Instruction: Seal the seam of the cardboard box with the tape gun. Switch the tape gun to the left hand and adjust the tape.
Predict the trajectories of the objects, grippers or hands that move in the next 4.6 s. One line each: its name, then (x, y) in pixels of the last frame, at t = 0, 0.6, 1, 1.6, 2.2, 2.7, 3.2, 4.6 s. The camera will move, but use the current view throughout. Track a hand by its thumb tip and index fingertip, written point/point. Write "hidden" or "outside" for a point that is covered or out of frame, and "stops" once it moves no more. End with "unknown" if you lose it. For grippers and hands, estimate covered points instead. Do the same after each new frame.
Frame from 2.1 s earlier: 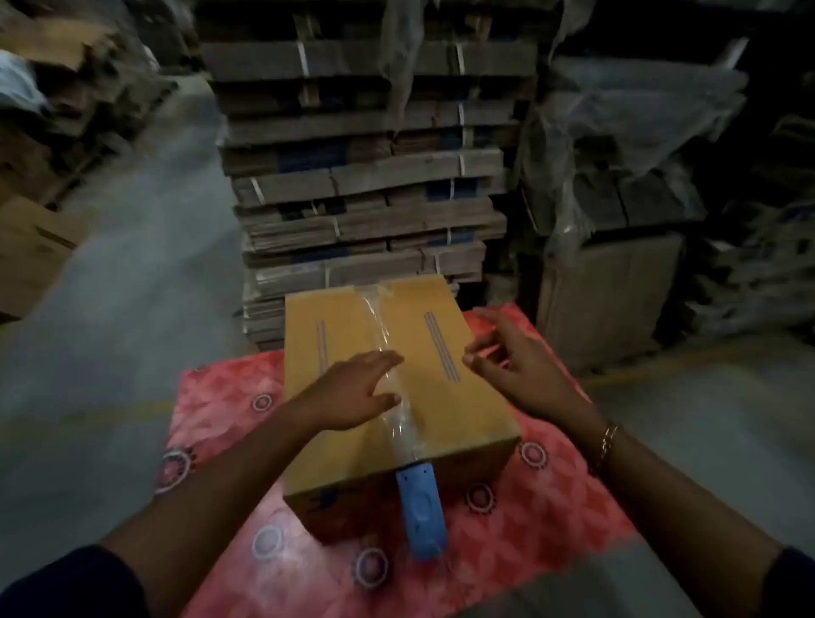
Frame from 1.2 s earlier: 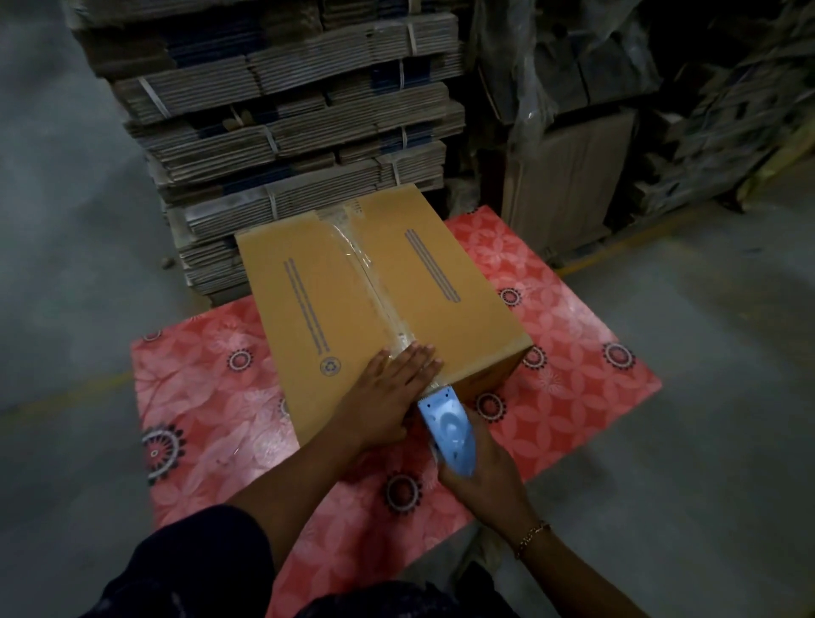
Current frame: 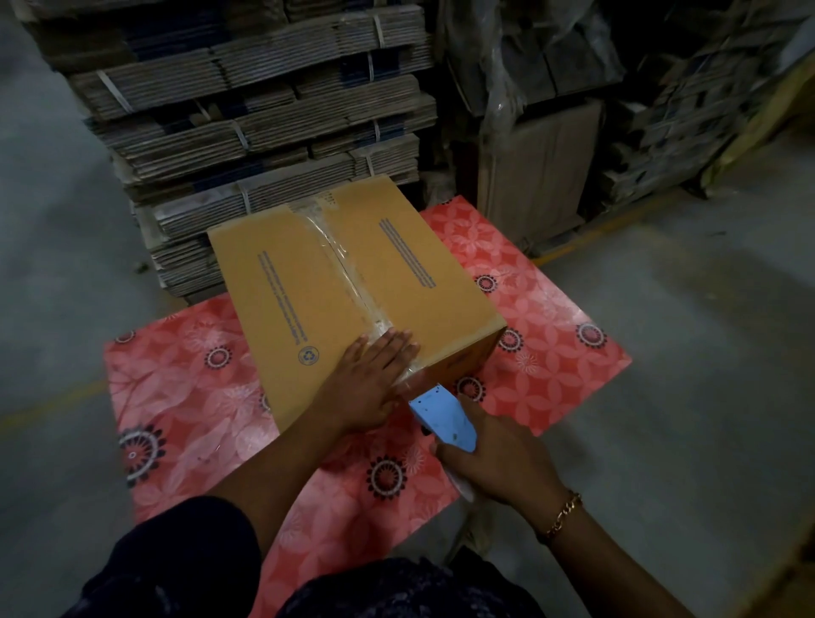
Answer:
blue tape gun with clear tape roll: (448, 431) (440, 420) (474, 485) (486, 497) (493, 499) (504, 462) (550, 421) (513, 232)
left hand: (395, 400)/(411, 341) (400, 392)/(414, 341) (409, 376)/(413, 343) (421, 376)/(401, 339) (430, 374)/(399, 344) (419, 380)/(404, 339) (510, 422)/(483, 315) (499, 244)/(547, 243)
right hand: (434, 439)/(452, 390) (424, 427)/(440, 421) (443, 487)/(465, 476) (468, 494)/(480, 481) (480, 499)/(482, 478) (490, 463)/(485, 432) (533, 417)/(522, 393) (568, 291)/(560, 262)

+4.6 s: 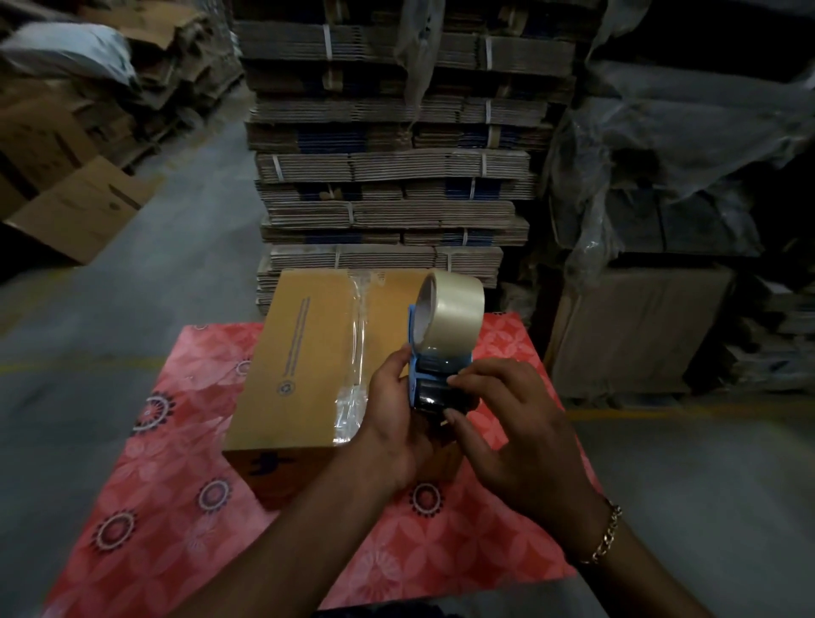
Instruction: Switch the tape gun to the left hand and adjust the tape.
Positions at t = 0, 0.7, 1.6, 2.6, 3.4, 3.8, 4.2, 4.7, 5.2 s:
blue tape gun with clear tape roll: (442, 342) (431, 345) (447, 338) (432, 317) (432, 314) (437, 320) (437, 330) (438, 334) (441, 339)
left hand: (421, 346)/(468, 362) (414, 348)/(458, 358) (425, 334)/(471, 355) (417, 361)/(457, 337) (427, 371)/(455, 341) (427, 380)/(437, 381) (426, 389)/(465, 369) (428, 390)/(474, 361) (431, 387)/(473, 367)
right hand: (453, 410)/(456, 380) (470, 411)/(454, 400) (483, 430)/(470, 417) (462, 391)/(453, 387) (437, 368)/(452, 370) (429, 371)/(452, 373) (445, 384)/(472, 334) (458, 386)/(463, 356) (442, 388)/(462, 355)

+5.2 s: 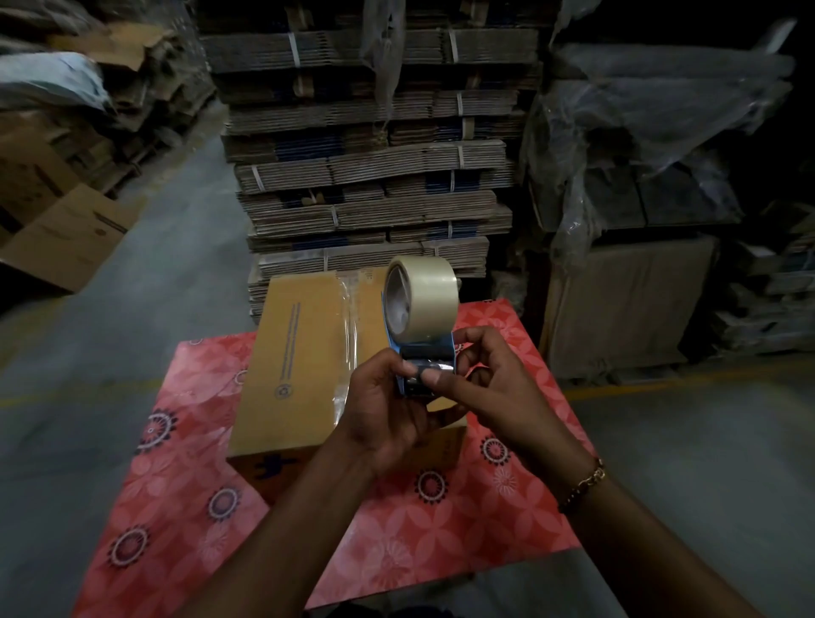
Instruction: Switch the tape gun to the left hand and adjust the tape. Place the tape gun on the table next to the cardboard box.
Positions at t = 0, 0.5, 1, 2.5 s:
blue tape gun with clear tape roll: (422, 325) (428, 325) (438, 330) (509, 386)
left hand: (416, 372)/(455, 349) (438, 387)/(453, 376) (433, 390)/(466, 358) (454, 364)/(453, 349)
right hand: (426, 372)/(444, 339) (442, 377)/(454, 340) (490, 343)/(468, 318) (513, 403)/(516, 401)

